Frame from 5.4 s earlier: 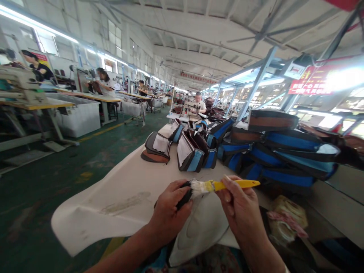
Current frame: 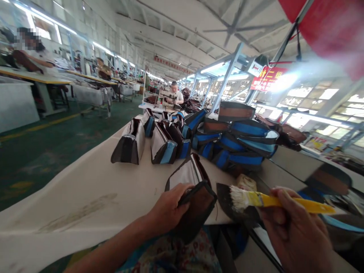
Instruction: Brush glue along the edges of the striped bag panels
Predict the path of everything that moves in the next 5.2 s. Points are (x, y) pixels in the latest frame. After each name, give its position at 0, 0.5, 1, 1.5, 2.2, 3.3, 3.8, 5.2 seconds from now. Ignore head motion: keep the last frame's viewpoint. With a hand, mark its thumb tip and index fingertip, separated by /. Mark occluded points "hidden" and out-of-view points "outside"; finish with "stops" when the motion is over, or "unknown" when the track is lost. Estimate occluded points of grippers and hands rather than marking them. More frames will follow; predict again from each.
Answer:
yellow-handled glue brush: (276, 202) (239, 173) (232, 189) (246, 206) (237, 188) (256, 200) (261, 201) (230, 190)
brown and blue striped bag panel with pink lining: (192, 194) (195, 190) (193, 187) (195, 189) (197, 189) (203, 184) (200, 185) (198, 195)
left hand: (188, 204)/(195, 193) (199, 190)/(205, 192) (199, 189)/(202, 193) (197, 188)/(201, 190) (202, 190)/(204, 195) (205, 189)/(204, 188) (205, 194)/(209, 189) (219, 225)/(219, 229)
right hand: (271, 201)/(272, 199) (237, 164)/(237, 170) (227, 187)/(227, 189) (237, 205)/(233, 207) (233, 187)/(232, 190) (249, 197)/(249, 199) (255, 197)/(255, 203) (221, 187)/(231, 198)

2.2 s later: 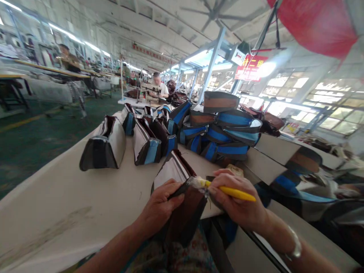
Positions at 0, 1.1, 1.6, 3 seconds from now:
yellow-handled glue brush: (222, 190) (243, 189) (248, 190) (216, 190)
brown and blue striped bag panel with pink lining: (180, 193) (187, 186) (183, 188) (182, 198)
left hand: (185, 194)/(188, 199) (189, 191)/(189, 190) (189, 198)/(194, 190) (205, 230)/(206, 233)
right hand: (217, 189)/(216, 193) (237, 188)/(237, 189) (242, 187)/(243, 192) (205, 188)/(217, 198)

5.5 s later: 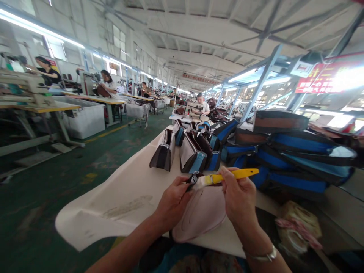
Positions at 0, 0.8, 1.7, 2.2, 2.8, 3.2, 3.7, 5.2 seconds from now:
yellow-handled glue brush: (225, 177) (268, 187) (298, 230) (295, 215) (260, 204) (255, 211) (275, 209) (268, 243)
brown and blue striped bag panel with pink lining: (200, 210) (204, 212) (205, 198) (203, 198) (203, 205) (203, 209) stops
left hand: (191, 191)/(197, 191) (188, 185)/(194, 186) (235, 236)/(227, 215) (228, 234)/(215, 213) (216, 223)/(219, 215) (213, 222)/(215, 213) (212, 220)/(212, 218) (228, 246)/(224, 244)
right hand: (228, 169)/(225, 175) (265, 177)/(259, 184) (305, 219)/(305, 236) (286, 204)/(284, 211) (254, 197)/(255, 200) (246, 204)/(247, 207) (254, 204)/(254, 206) (253, 239)/(255, 246)

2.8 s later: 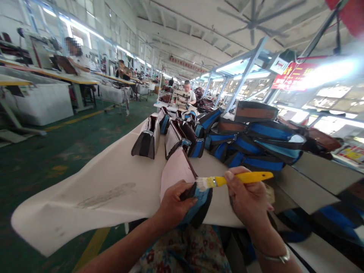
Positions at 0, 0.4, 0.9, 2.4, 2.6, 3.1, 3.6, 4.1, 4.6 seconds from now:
yellow-handled glue brush: (232, 180) (227, 185) (243, 182) (235, 209) (234, 213) (228, 207) (198, 187) (224, 170) (207, 169)
brown and blue striped bag panel with pink lining: (184, 187) (184, 190) (184, 191) (183, 191) (182, 191) (178, 214) (179, 205) (181, 214) (180, 214)
left hand: (195, 201)/(198, 194) (192, 200)/(195, 192) (192, 198)/(192, 197) (204, 217)/(201, 216) (203, 217)/(199, 218) (180, 185)/(181, 183) (177, 195)/(175, 173) (173, 187)/(181, 180) (172, 192)/(177, 186)
right hand: (228, 174)/(228, 178) (221, 180)/(222, 183) (227, 180)/(228, 182) (224, 208)/(225, 213) (224, 207)/(225, 212) (242, 189)/(236, 198) (212, 176)/(204, 182) (220, 163)/(218, 168) (203, 158)/(203, 165)

